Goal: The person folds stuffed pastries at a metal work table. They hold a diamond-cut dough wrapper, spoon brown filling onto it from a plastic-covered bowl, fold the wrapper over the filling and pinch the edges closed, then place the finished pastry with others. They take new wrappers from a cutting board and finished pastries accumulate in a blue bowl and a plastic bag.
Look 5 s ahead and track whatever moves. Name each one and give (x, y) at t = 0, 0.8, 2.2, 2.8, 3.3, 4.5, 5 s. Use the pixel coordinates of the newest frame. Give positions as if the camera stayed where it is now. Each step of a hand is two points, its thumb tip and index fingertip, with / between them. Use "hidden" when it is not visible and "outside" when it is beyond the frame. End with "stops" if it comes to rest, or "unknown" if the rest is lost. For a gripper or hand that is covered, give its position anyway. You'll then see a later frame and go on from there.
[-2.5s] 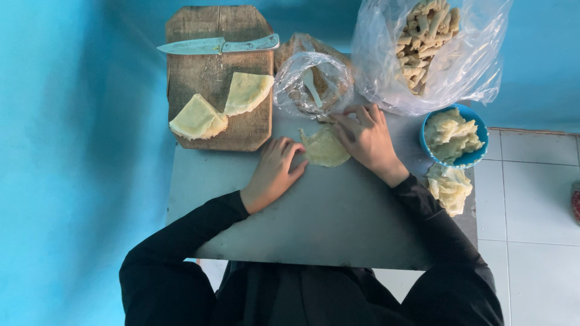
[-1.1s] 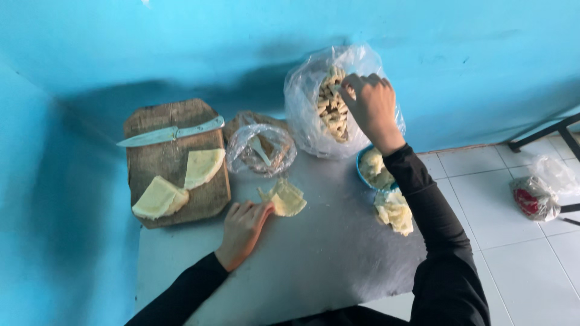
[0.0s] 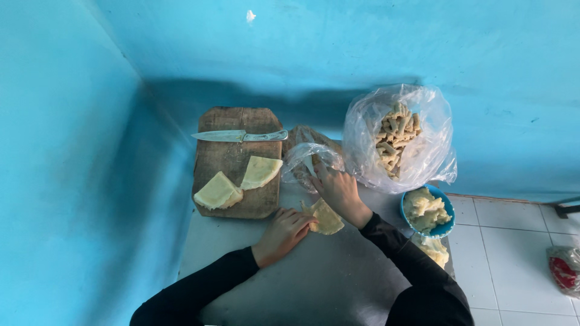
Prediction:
white plastic spoon: (309, 166) (318, 165) (339, 210) (341, 199) (323, 170) (332, 214) (330, 220)
left hand: (308, 229)/(315, 219) (310, 225)/(315, 218) (312, 217)/(307, 212) stops
right hand: (311, 177)/(320, 171) (337, 182)/(332, 172) (359, 217)/(357, 209) (361, 213)/(359, 208) (336, 168)/(334, 166) (355, 223)/(352, 218) (354, 241)/(346, 229)

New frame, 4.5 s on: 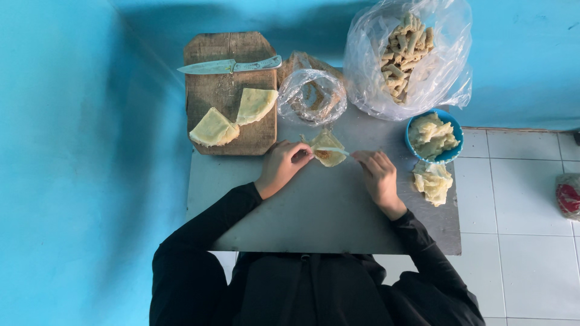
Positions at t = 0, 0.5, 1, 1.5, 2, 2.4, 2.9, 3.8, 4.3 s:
white plastic spoon: (334, 150) (332, 157) (339, 152) (346, 138) (308, 99) stops
left hand: (312, 157)/(308, 153) (312, 156)/(308, 154) (313, 158)/(310, 152) (314, 160)/(315, 150) (316, 161)/(319, 147) (316, 161)/(318, 149) (308, 166)/(323, 155) stops
right hand: (359, 159)/(355, 154) (357, 176)/(348, 165) (365, 155)/(360, 151) (375, 144)/(370, 139) (334, 126)/(335, 110) (347, 163)/(346, 153) (346, 161)/(342, 153) (335, 165)/(330, 155) (339, 175)/(325, 165)

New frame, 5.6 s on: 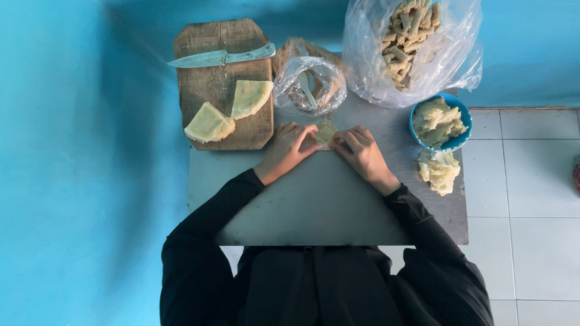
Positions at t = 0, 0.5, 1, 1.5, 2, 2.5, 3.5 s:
left hand: (317, 148)/(316, 130) (317, 150)/(318, 144) (317, 148)/(316, 144) (317, 143)/(311, 138) (318, 143)/(317, 136) stops

